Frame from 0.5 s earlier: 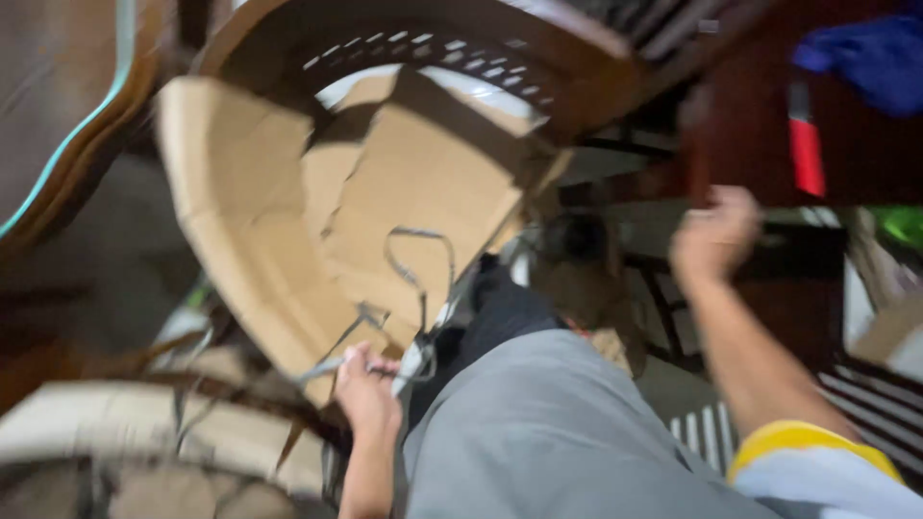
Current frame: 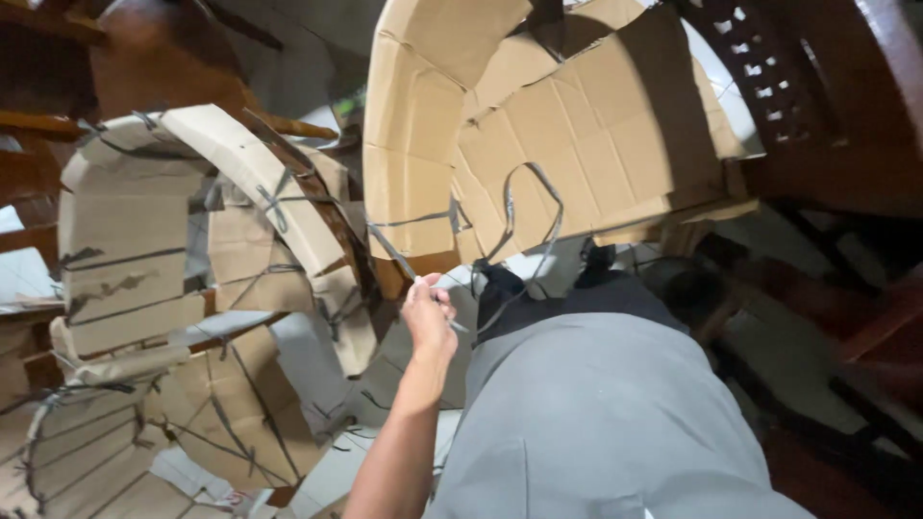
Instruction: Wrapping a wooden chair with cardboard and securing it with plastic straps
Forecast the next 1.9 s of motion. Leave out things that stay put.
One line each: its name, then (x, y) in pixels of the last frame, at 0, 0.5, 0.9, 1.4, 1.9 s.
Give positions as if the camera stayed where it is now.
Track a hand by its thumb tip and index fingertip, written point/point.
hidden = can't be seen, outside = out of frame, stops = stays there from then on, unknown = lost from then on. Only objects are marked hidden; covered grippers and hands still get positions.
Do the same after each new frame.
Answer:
red-handled knife: (826, 328) (651, 270) (539, 234) (413, 244) (567, 192)
dark gray plastic strap: (502, 245) (503, 247) (481, 256) (447, 281) (469, 260)
left hand: (419, 282)/(437, 278) (426, 279)/(446, 276) (423, 273)/(442, 272) (409, 282)/(428, 284) (390, 272)/(413, 282)

